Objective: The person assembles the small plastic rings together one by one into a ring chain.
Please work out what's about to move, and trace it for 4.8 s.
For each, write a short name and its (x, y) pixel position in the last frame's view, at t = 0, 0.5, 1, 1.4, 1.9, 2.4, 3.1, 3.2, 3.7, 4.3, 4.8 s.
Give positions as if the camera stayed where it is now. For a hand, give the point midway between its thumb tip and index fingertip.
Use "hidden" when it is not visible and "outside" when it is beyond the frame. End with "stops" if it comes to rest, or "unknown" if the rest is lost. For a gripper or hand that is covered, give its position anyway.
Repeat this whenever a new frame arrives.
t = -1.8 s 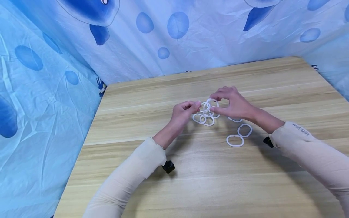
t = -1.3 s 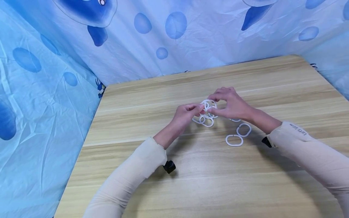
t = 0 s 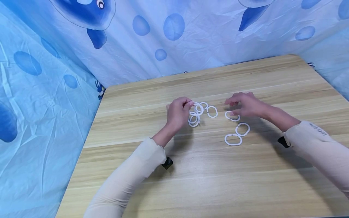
white plastic ring chain: (194, 116) (193, 113) (193, 112) (195, 113) (200, 115) stops
white plastic ring: (232, 116) (232, 116) (232, 116) (232, 115) (232, 115) (233, 115) (231, 110) (231, 109) (226, 103) (219, 96) (210, 97)
left hand: (190, 103) (189, 99) (189, 97) (186, 96) (187, 96) (186, 96) (187, 96) (187, 96) (188, 97) (191, 98) (194, 99)
right hand: (226, 110) (230, 113) (231, 115) (230, 117) (230, 116) (230, 116) (228, 110) (228, 109) (222, 103) (216, 96) (206, 98)

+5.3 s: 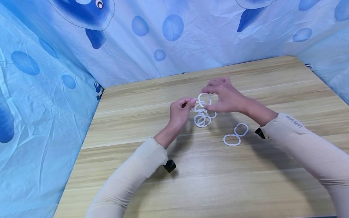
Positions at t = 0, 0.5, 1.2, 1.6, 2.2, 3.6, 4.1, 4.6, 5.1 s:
white plastic ring: (204, 100) (204, 101) (202, 100) (201, 98) (200, 96) (197, 98) stops
right hand: (200, 101) (200, 103) (198, 101) (197, 99) (196, 97) (233, 122) (239, 131) (238, 130) (238, 129)

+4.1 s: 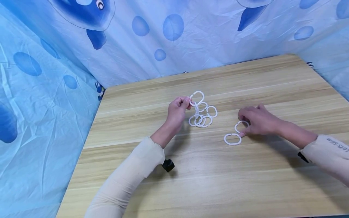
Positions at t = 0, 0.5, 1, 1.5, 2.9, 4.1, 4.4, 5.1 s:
white plastic ring: (197, 98) (197, 98) (199, 98) (198, 99) (202, 104) hidden hidden hidden
white plastic ring: (242, 127) (242, 126) (243, 126) (240, 125) (215, 99) (208, 108) (207, 108) (204, 106)
left hand: (188, 99) (189, 100) (190, 100) (189, 100) (192, 104) (194, 107) stops
right hand: (240, 131) (239, 129) (238, 128) (235, 126) (212, 99) (203, 109) stops

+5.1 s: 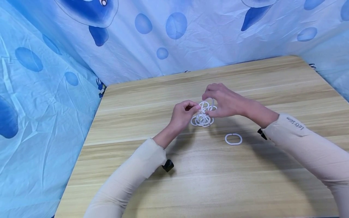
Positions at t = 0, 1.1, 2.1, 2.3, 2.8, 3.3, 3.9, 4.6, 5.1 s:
white plastic ring: (233, 139) (233, 139) (233, 139) (234, 139) (231, 137) (230, 136) (228, 134) (233, 114) (227, 98)
right hand: (203, 108) (203, 103) (226, 133) (227, 140) (227, 140) (227, 138) (225, 134) (231, 112) (226, 95)

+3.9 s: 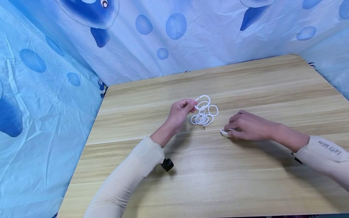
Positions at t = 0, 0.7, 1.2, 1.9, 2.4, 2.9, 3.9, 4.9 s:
white plastic ring: (227, 133) (231, 113) (226, 96) (212, 92) (206, 96) (205, 104) (203, 106) (200, 103)
left hand: (194, 102) (195, 103) (195, 103) (196, 104) (198, 105) (194, 103) (198, 110) (193, 108)
right hand: (225, 133) (230, 110) (225, 94) (212, 88) (205, 93) (203, 101) (201, 104) (211, 106)

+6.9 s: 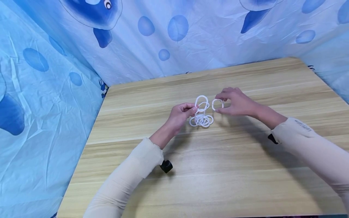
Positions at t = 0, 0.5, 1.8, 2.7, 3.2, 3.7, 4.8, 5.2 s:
white plastic ring: (218, 105) (215, 107) (209, 108) (209, 109) (206, 107) (203, 107) (200, 105) (200, 106)
right hand: (214, 105) (211, 107) (206, 108) (204, 109) (202, 111) (206, 98) (204, 105) (201, 109)

